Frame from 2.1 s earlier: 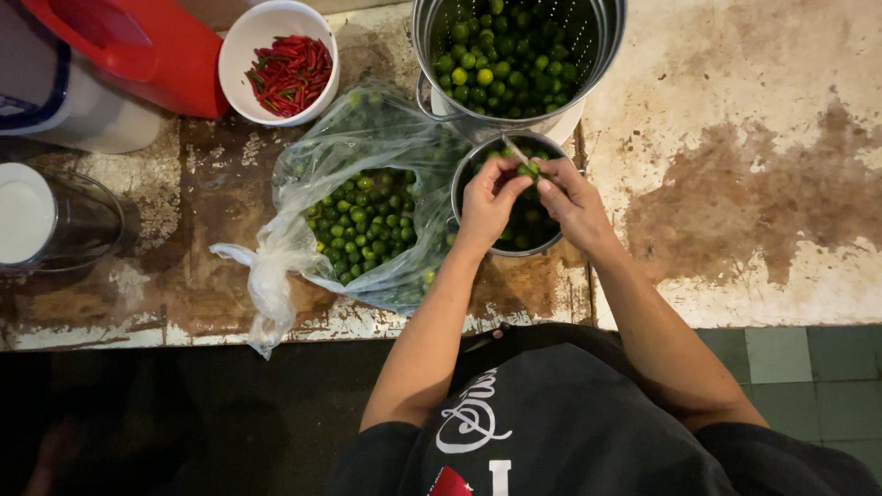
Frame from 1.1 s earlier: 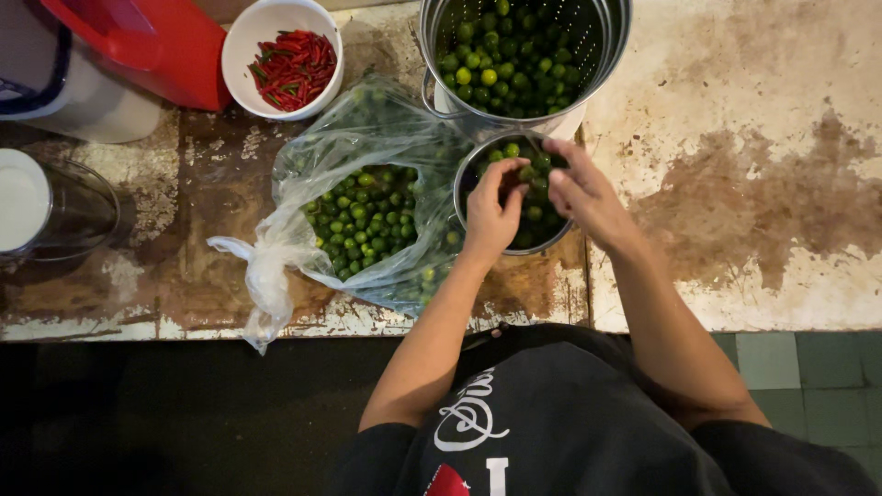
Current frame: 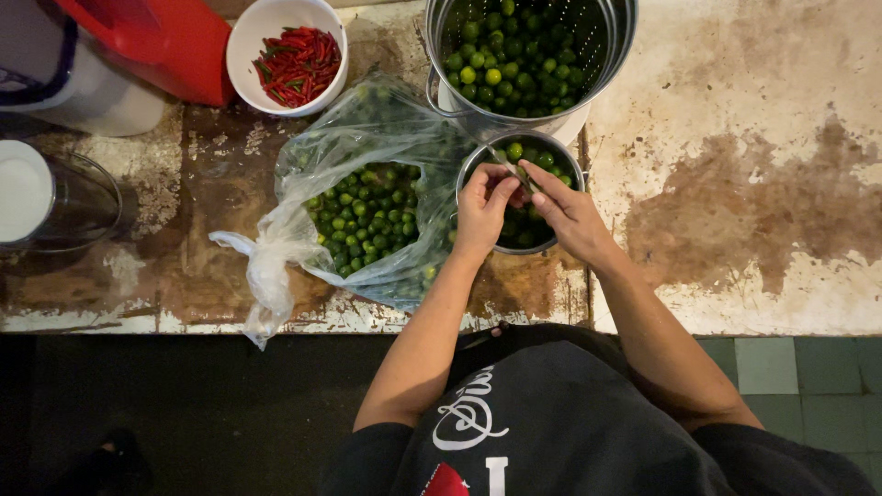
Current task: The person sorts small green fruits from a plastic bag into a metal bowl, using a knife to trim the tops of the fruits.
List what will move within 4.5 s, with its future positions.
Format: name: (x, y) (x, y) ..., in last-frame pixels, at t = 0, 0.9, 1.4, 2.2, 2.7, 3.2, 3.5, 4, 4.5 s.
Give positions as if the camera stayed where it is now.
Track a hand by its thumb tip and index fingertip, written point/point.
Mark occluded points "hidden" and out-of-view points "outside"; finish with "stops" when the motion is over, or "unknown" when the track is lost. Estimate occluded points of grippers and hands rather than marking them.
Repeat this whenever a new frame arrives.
small paring knife: (518, 172) (551, 101) (562, 148) (522, 163) (522, 160) (531, 155) (550, 155) (567, 116) (530, 160)
small green citrus fruit: (522, 174) (549, 111) hidden hidden hidden hidden hidden hidden hidden
small green citrus fruit: hidden hidden hidden (529, 162) (532, 162) (534, 167) (561, 163) hidden hidden
left hand: (512, 178)/(511, 176) (496, 185)/(500, 164) (531, 206)/(526, 179) (528, 175)/(523, 154) (527, 175)/(524, 159) (530, 174)/(530, 163) (513, 181)/(515, 161) (530, 202)/(519, 186) (516, 178)/(510, 158)
right hand: (534, 196)/(527, 164) (562, 135)/(566, 116) (563, 164)/(563, 133) (540, 188)/(542, 153) (542, 188)/(539, 152) (547, 183)/(541, 160) (555, 169)/(555, 151) (566, 133)/(572, 91) (545, 190)/(540, 159)

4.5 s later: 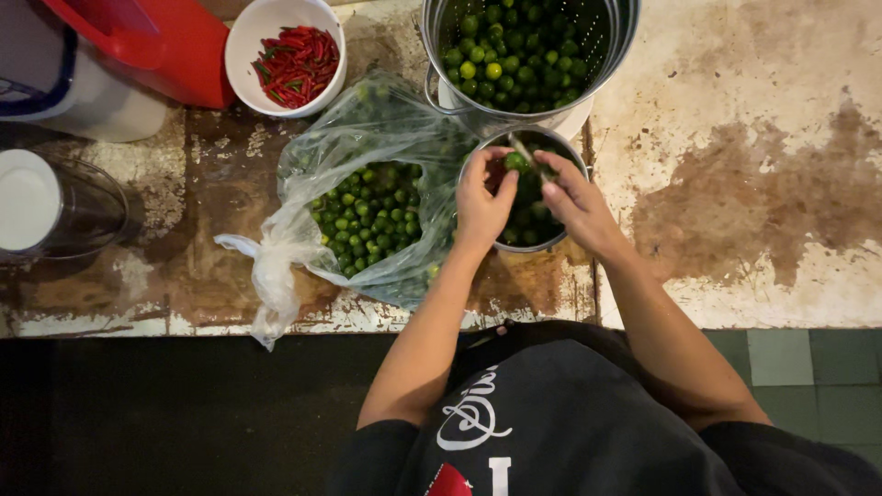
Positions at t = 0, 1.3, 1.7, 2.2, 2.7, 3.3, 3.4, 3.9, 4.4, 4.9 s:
small paring knife: (529, 158) (510, 164) (514, 158) (548, 62) (527, 145) (525, 161) (521, 160) (505, 156) stops
small green citrus fruit: (515, 161) (520, 163) (521, 170) (548, 77) hidden hidden hidden hidden hidden hidden
right hand: (544, 188)/(539, 156) (533, 188)/(526, 152) (535, 183)/(525, 163) (554, 98)/(559, 77) (538, 165)/(528, 141) (533, 179)/(531, 143) (529, 183)/(531, 141) (527, 183)/(523, 142) (527, 180)/(520, 144) (530, 175)/(523, 156)

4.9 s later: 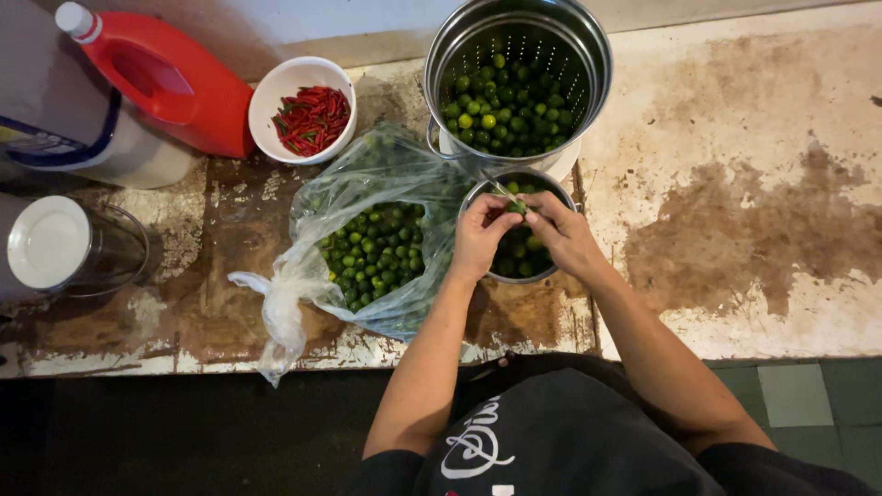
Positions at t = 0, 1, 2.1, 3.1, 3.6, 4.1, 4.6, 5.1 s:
small paring knife: (509, 196) hidden (527, 202) (543, 195) (531, 183) (553, 120) (531, 187) (512, 201)
small green citrus fruit: hidden hidden (535, 200) (547, 196) (534, 189) (566, 136) hidden hidden
left hand: (513, 213)/(508, 207) (559, 252)/(566, 210) (527, 206)/(526, 193) (538, 202)/(534, 193) (524, 194)/(522, 189) (503, 209)/(501, 193) (513, 227)/(508, 207) (501, 203)/(504, 185)
right hand: (528, 216)/(521, 199) (577, 175)/(573, 154) (542, 226)/(542, 192) (555, 222)/(555, 189) (547, 209)/(546, 184) (559, 154)/(563, 133) (538, 205)/(540, 180) (527, 221)/(524, 195)

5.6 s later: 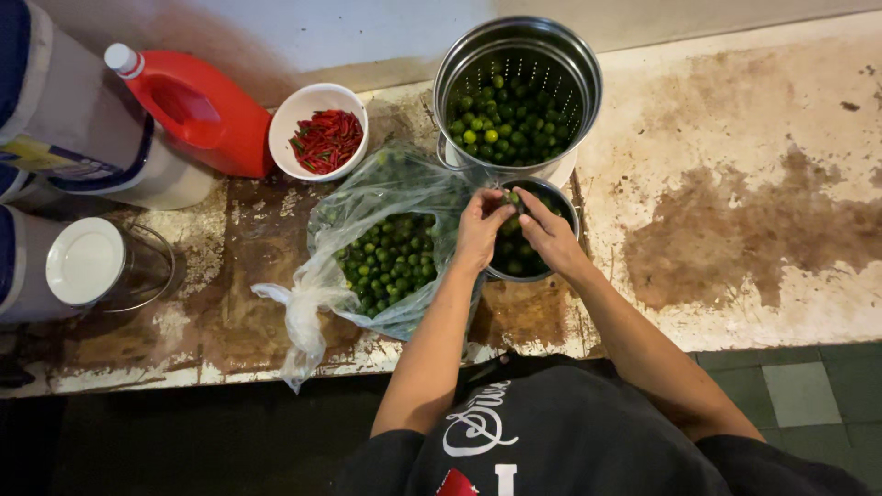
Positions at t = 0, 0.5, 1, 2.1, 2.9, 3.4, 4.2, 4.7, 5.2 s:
small paring knife: (513, 201) (511, 195) (516, 203) (534, 159) (529, 200) (522, 203) (527, 191) (547, 129) (533, 200)
left hand: (511, 209)/(502, 197) (510, 207)/(502, 198) (511, 207)/(507, 200) (529, 215)/(530, 197) (514, 207)/(514, 188) (525, 212)/(520, 201) (527, 207)/(525, 198) (550, 263)/(553, 244) (522, 214)/(522, 195)
right hand: (522, 220)/(519, 191) (524, 216)/(521, 188) (530, 218)/(524, 194) (546, 188)/(543, 165) (537, 221)/(537, 190) (536, 225)/(533, 194) (540, 210)/(534, 195) (552, 160)/(557, 126) (539, 213)/(534, 191)

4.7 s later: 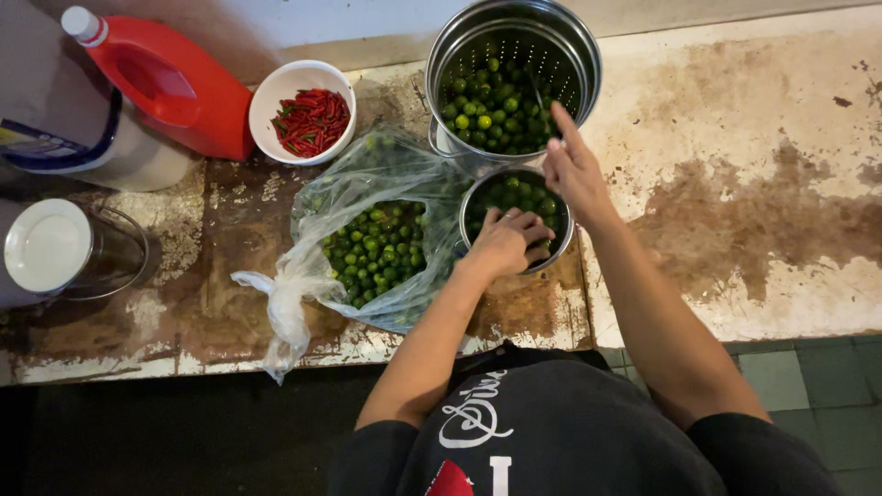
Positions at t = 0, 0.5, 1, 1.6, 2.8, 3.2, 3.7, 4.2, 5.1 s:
small paring knife: (544, 116) (528, 190) (511, 194) (509, 190) (530, 177) (521, 194) (521, 202) (515, 199) (517, 188)
small green citrus fruit: hidden hidden hidden hidden (507, 188) (505, 189) (503, 190) (518, 194) (522, 199)
left hand: (545, 255)/(548, 235) (517, 204)/(517, 184) (515, 205)/(510, 196) (508, 199)/(507, 196) (501, 195)/(504, 177) (506, 198)/(506, 178) (506, 198)/(507, 177) (516, 205)/(511, 187) (520, 208)/(517, 197)
right hand: (549, 148)/(554, 113) (535, 204)/(530, 180) (523, 214)/(519, 187) (525, 215)/(518, 188) (536, 193)/(539, 166) (528, 209)/(530, 175) (528, 216)/(531, 182) (530, 219)/(528, 182) (532, 208)/(526, 194)

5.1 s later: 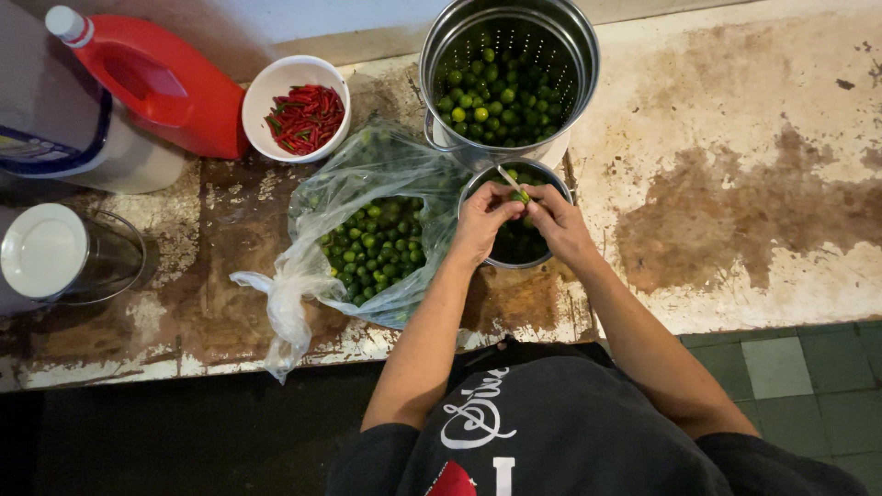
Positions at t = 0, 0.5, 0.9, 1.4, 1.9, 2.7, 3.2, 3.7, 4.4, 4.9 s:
small paring knife: (514, 185) (545, 181) (528, 184) (517, 194) (509, 193) (508, 188) (529, 189) (530, 188) (514, 193) (514, 192)
left hand: (518, 205)/(515, 194) (503, 164)/(483, 121) (506, 212)/(513, 192) (512, 204)/(512, 183) (516, 204)/(514, 187) (510, 201)/(513, 195) (510, 182)/(503, 153) (499, 208)/(504, 190) (521, 208)/(521, 189) (520, 207)/(516, 196)
right hand: (530, 205)/(523, 191) (547, 200)/(553, 169) (539, 204)/(543, 174) (530, 210)/(531, 182) (528, 214)/(524, 183) (530, 212)/(523, 187) (541, 211)/(546, 176) (542, 210)/(549, 175) (533, 214)/(534, 183) (533, 213)/(527, 186)

